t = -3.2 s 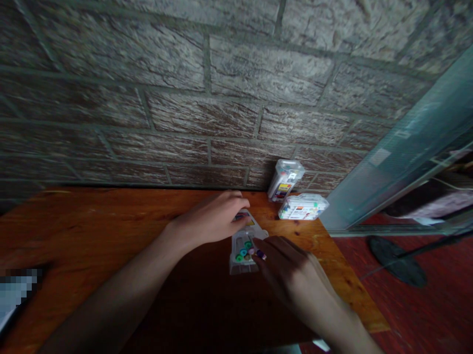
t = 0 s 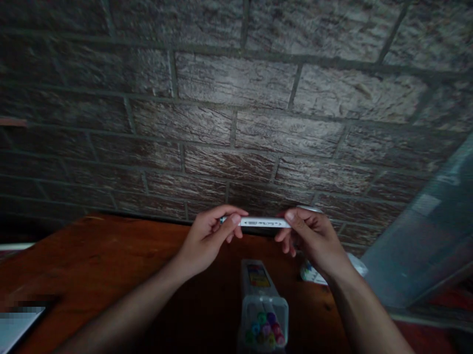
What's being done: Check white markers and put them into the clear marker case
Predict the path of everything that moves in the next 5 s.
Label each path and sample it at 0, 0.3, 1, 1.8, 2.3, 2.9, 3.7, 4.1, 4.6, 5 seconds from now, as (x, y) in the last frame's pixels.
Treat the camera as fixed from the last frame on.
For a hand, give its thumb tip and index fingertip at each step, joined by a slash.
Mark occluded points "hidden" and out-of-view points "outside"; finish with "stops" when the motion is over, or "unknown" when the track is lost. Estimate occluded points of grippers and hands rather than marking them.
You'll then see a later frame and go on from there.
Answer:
white marker with dark green end: (260, 222) (276, 222) (275, 231) (277, 236) (277, 236) (276, 249) (253, 235) (265, 286) (266, 310) (266, 309)
left hand: (243, 215)/(249, 217) (253, 229)/(259, 233) (264, 249)/(268, 256) (260, 254)/(266, 258) (259, 255)/(264, 261) (261, 258)/(259, 270) (238, 235)/(236, 230) (246, 294)/(244, 278) (244, 312)/(245, 299) (245, 317)/(246, 300)
right hand: (284, 212)/(280, 228) (286, 218)/(282, 211) (272, 244)/(268, 228) (283, 234)/(277, 220) (282, 235)/(277, 226) (275, 234)/(268, 237) (279, 238)/(271, 228) (286, 297)/(281, 278) (282, 324)/(282, 307) (284, 322)/(285, 307)

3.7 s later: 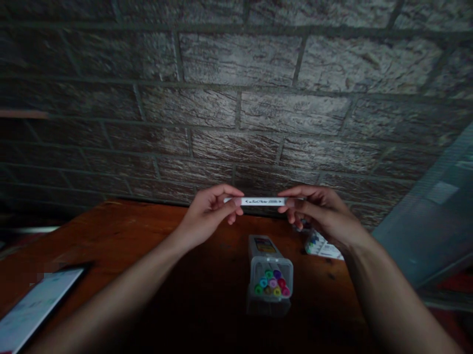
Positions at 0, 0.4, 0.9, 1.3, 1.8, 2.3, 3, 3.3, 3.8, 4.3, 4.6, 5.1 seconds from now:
white marker with dark green end: (260, 202) (271, 245) (272, 264) (273, 264) (273, 266) (270, 267) (272, 265) (272, 265) (272, 267) (271, 267) (271, 269) (271, 265)
left hand: (246, 201)/(244, 199) (254, 250)/(252, 240) (253, 266)/(253, 256) (254, 270)/(254, 257) (252, 267)/(253, 258) (250, 262)/(252, 261) (253, 264)/(253, 255) (250, 262)/(252, 255) (254, 268)/(252, 258) (252, 265)/(253, 259) (252, 263)/(252, 259) (251, 265)/(253, 255)
right hand: (284, 202)/(277, 196) (291, 252)/(286, 239) (287, 273)/(287, 261) (289, 273)/(289, 262) (290, 271)/(288, 261) (291, 266)/(289, 265) (287, 273)/(287, 264) (291, 268)/(288, 261) (290, 271)/(288, 264) (291, 270)/(290, 265) (290, 271)/(289, 265) (288, 274)/(286, 261)

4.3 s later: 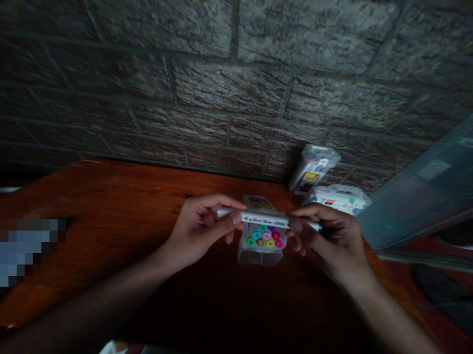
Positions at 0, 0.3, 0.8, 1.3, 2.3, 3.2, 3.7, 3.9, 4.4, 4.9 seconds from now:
white marker with dark green end: (268, 219) (267, 221) (267, 217) (267, 215) (265, 212) (265, 209) (266, 208) (266, 213) (266, 209) (266, 206)
left hand: (245, 217)/(247, 212) (245, 216)/(245, 212) (244, 217)/(247, 208) (244, 217)/(248, 206) (235, 206)/(243, 202) (230, 200)/(238, 197) (232, 202)/(236, 196) (242, 213)/(239, 206) (233, 204)/(236, 197) (227, 197)/(236, 192)
right hand: (290, 222)/(288, 218) (288, 223)/(287, 218) (287, 225)/(285, 213) (286, 225)/(289, 215) (298, 213)/(289, 211) (307, 205)/(297, 208) (299, 213)/(294, 205) (288, 219)/(294, 213) (298, 214)/(296, 209) (313, 206)/(299, 201)

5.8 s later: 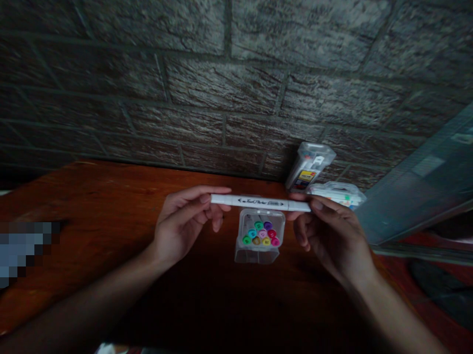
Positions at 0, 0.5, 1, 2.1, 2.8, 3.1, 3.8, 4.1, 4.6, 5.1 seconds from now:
white marker with dark green end: (261, 203) (262, 201) (260, 211) (260, 214) (261, 209) (262, 208) (263, 208) (262, 208) (260, 213) (261, 215)
left hand: (216, 196)/(230, 189) (218, 198)/(228, 186) (239, 214)/(237, 205) (239, 214)/(240, 208) (222, 203)/(232, 197) (218, 201)/(231, 196) (216, 200)/(233, 193) (218, 198)/(232, 192) (234, 211)/(233, 202) (235, 210)/(234, 208)
right hand: (309, 201)/(294, 195) (304, 212)/(297, 192) (283, 219)/(289, 211) (286, 218)/(284, 212) (306, 211)/(293, 201) (309, 211)/(295, 202) (316, 209)/(296, 198) (309, 209)/(295, 199) (286, 218)/(287, 205) (286, 217)/(285, 215)

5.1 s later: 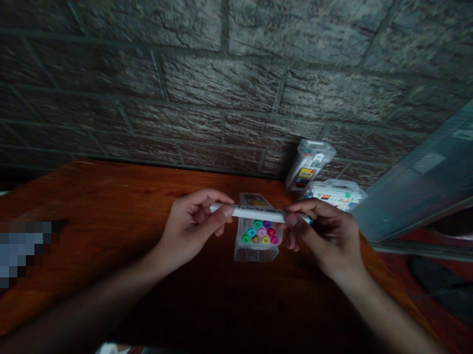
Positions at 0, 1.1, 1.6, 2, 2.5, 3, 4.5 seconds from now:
white marker with dark green end: (260, 213) (261, 214) (261, 209) (261, 213) (261, 207) (261, 204) (263, 216)
left hand: (234, 209)/(232, 207) (235, 213)/(237, 207) (224, 202)/(235, 197) (239, 216)/(238, 205) (225, 203)/(236, 195) (219, 200)/(234, 193) (242, 221)/(239, 211)
right hand: (286, 215)/(285, 213) (284, 217)/(282, 212) (299, 205)/(285, 201) (281, 219)/(283, 208) (298, 204)/(285, 201) (306, 199)/(290, 197) (279, 223)/(284, 212)

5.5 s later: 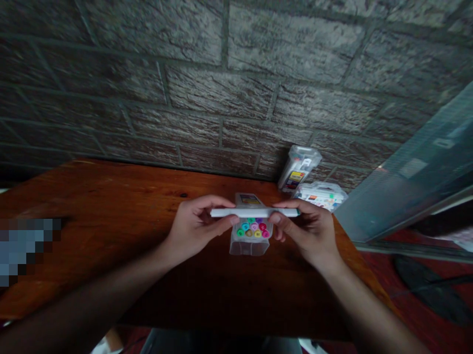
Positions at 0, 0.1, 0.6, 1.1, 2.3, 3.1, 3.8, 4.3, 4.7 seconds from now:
white marker with dark green end: (255, 212) (255, 208) (254, 209) (255, 205) (253, 202) (253, 209) (254, 210) stops
left hand: (240, 217)/(236, 210) (238, 214)/(236, 208) (234, 213)/(236, 205) (222, 204)/(232, 196) (214, 193)/(227, 190) (236, 212)/(232, 203) (236, 212)/(237, 202) (234, 211)/(236, 204) (235, 217)/(236, 207)
right hand: (269, 214)/(271, 207) (271, 212)/(271, 206) (271, 214)/(272, 207) (282, 206)/(275, 200) (295, 199)/(281, 193) (271, 214)/(275, 208) (273, 215)/(271, 206) (276, 214)/(271, 204) (268, 219)/(270, 208)

